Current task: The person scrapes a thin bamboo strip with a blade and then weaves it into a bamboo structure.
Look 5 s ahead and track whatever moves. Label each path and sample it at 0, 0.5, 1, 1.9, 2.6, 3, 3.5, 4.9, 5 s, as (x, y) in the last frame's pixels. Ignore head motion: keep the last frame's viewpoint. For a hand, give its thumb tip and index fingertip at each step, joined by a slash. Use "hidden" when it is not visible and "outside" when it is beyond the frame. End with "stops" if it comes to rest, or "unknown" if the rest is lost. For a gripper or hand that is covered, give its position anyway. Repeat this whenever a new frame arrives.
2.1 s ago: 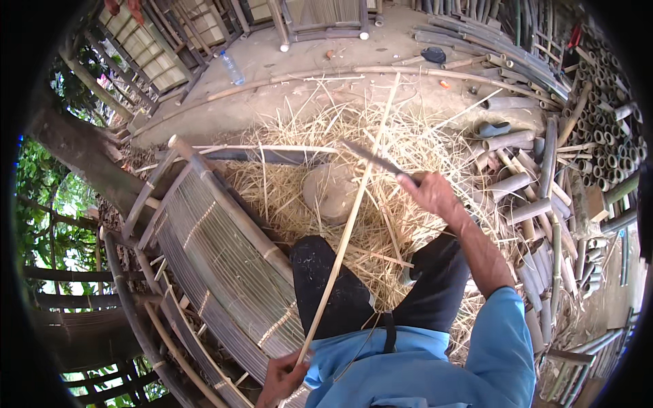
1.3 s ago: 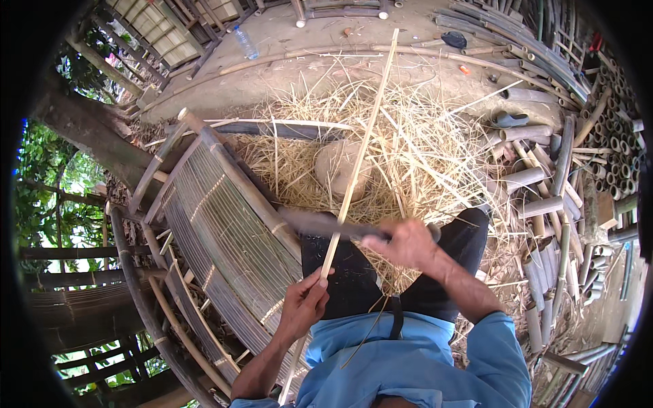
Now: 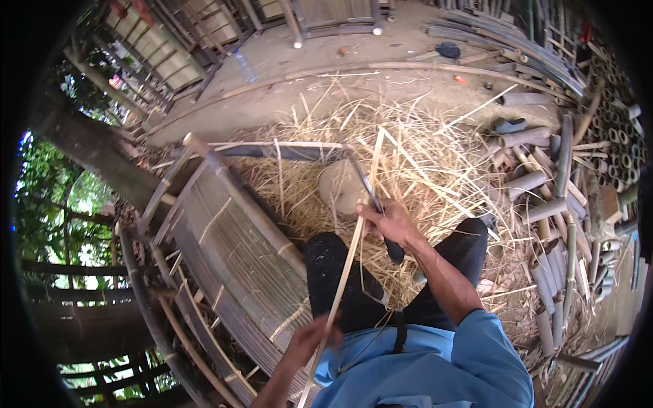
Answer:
machete with black handle: (371, 198) (347, 259) (356, 235) (358, 245) (403, 149) (357, 269) (388, 207) (382, 172) (363, 179)
thin bamboo strip with dark outer skin: (347, 267) (327, 264) (330, 273) (326, 261) (334, 281) (335, 264) (345, 277) (293, 353) (269, 387)
left hand: (328, 329)/(337, 321) (325, 281)/(337, 278) (326, 302)/(337, 304) (326, 298)/(330, 287) (326, 317)/(334, 313) (324, 292)/(337, 290) (330, 306)/(341, 305) (330, 326)/(325, 302) (324, 341)/(315, 315)
right hand: (363, 206)/(367, 216) (360, 270)/(379, 253) (378, 230)/(390, 216) (375, 251)/(396, 241) (416, 173)/(420, 183) (369, 272)/(387, 258) (402, 212)/(417, 217) (378, 196)/(374, 206) (354, 205)/(362, 208)

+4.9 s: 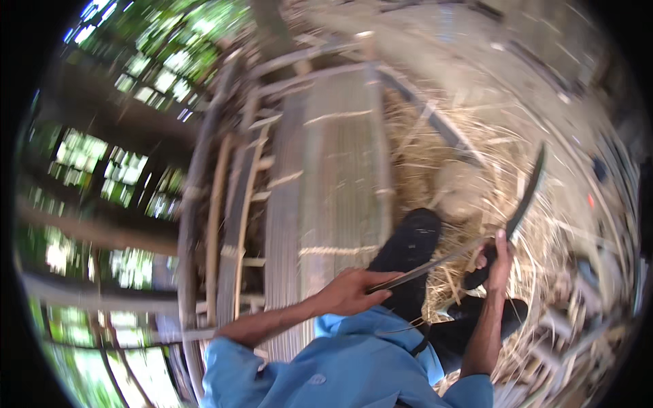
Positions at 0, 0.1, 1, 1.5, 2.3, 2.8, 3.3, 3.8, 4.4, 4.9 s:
machete with black handle: (518, 214) (503, 205) (481, 206) (468, 209) (467, 210) (463, 213) (446, 216) (457, 225) (476, 231) (521, 216)
thin bamboo strip with dark outer skin: (342, 297) (292, 313) (252, 223) (254, 219) (259, 199) (255, 221) (255, 221) (255, 221) (255, 221) hidden
thin pale bamboo strip: hidden hidden hidden hidden hidden hidden (244, 257) (241, 244) (297, 33) (265, 27)
left hand: (387, 296)/(397, 271) (368, 304)/(376, 275) (278, 217)/(278, 214) (277, 192)/(278, 192) (280, 178)/(278, 179) (271, 194)/(266, 194) (248, 255)/(237, 250) (241, 244)/(234, 238) (363, 7)/(360, 2) unknown
right hand: (502, 228)/(488, 230) (481, 216)/(480, 224) (465, 216)/(465, 226) (454, 222)/(456, 233) (451, 222)/(454, 233) (446, 228)/(448, 235) (431, 230)/(433, 236) (441, 239)/(443, 245) (457, 242)/(457, 240) (496, 229)/(488, 233)

